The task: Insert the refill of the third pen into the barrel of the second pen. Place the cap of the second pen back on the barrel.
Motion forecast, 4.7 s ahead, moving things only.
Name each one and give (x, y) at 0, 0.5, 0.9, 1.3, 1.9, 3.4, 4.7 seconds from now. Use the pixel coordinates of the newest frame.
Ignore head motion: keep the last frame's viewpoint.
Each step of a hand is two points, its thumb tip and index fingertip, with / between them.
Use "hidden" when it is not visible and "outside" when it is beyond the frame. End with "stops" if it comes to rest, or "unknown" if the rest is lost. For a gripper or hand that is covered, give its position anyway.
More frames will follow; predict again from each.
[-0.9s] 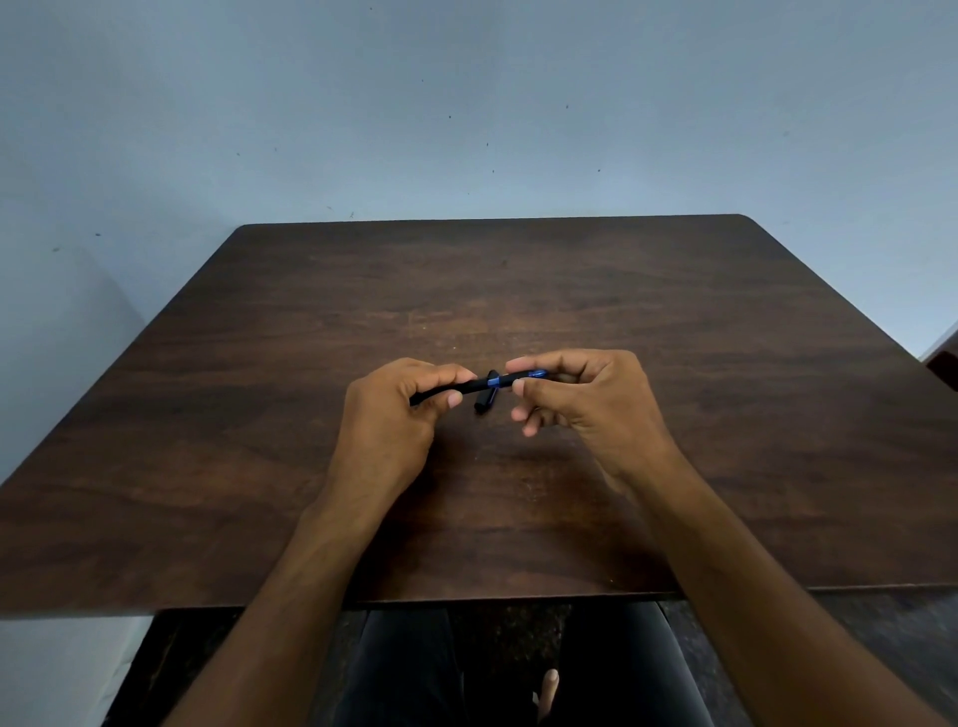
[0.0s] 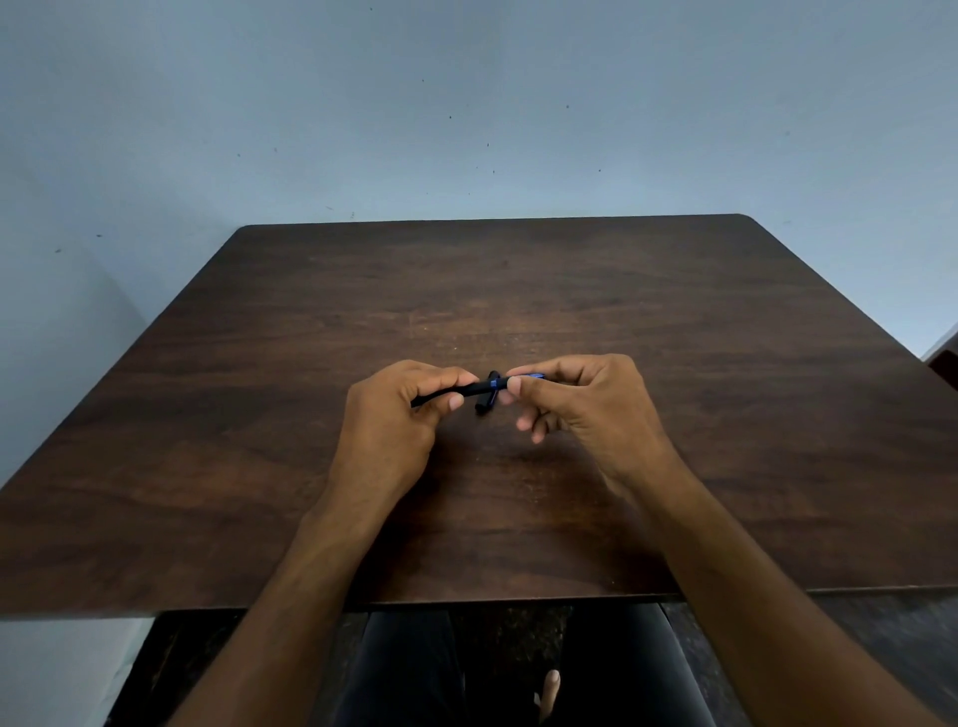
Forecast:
left hand: (454, 398)/(472, 372) (450, 399)/(465, 372) (452, 404)/(468, 376) (449, 401)/(467, 374) (448, 404)/(466, 376) (450, 405)/(467, 378) (433, 392)/(450, 364)
right hand: (518, 383)/(511, 380) (517, 369)/(523, 373) (534, 378)/(536, 385) (523, 360)/(530, 395) (526, 363)/(533, 391) (519, 391)/(527, 392) (512, 359)/(524, 399)

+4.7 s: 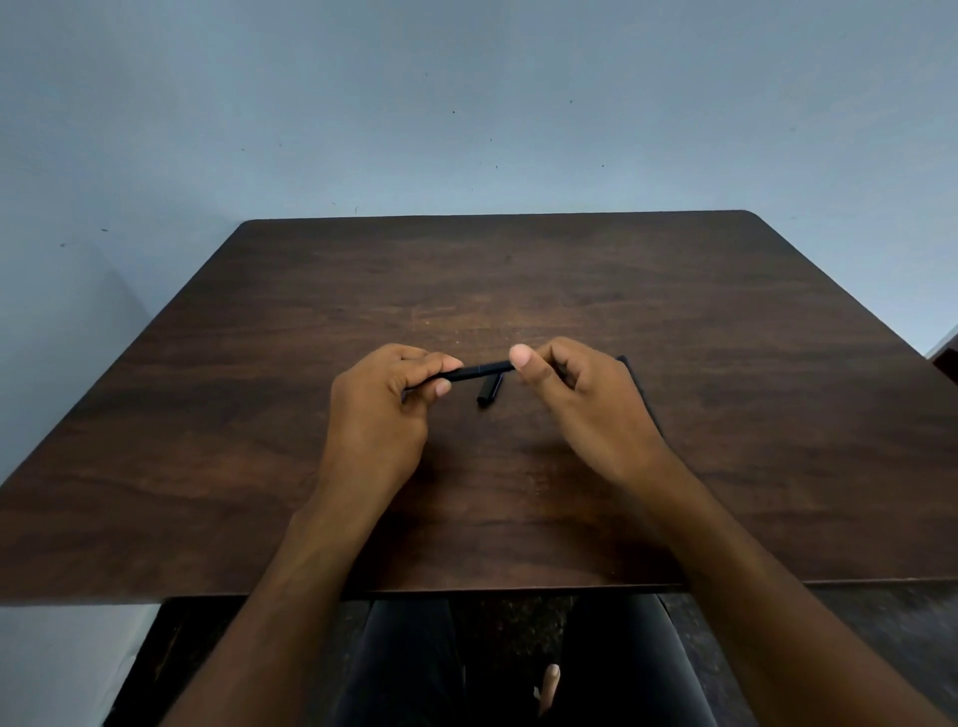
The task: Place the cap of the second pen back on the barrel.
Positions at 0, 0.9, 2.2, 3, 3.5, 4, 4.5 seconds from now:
black pen with blue tip: (469, 373) (449, 369) (469, 368) (465, 367) (479, 371) (603, 392) (629, 417)
black pen cap with blue clip: (491, 388) (520, 358) (517, 358) (512, 352) (520, 326) (576, 325) (606, 376)
left hand: (437, 382)/(453, 354) (420, 378)/(434, 355) (441, 376)/(457, 351) (446, 375)/(455, 352) (490, 374)/(481, 347) (536, 383)/(538, 364) (547, 387)/(545, 373)
right hand: (516, 348)/(527, 389) (523, 362)/(519, 377) (518, 366)/(507, 350) (516, 359)/(504, 345) (485, 363)/(494, 364) (581, 358)/(579, 352) (619, 390)/(627, 391)

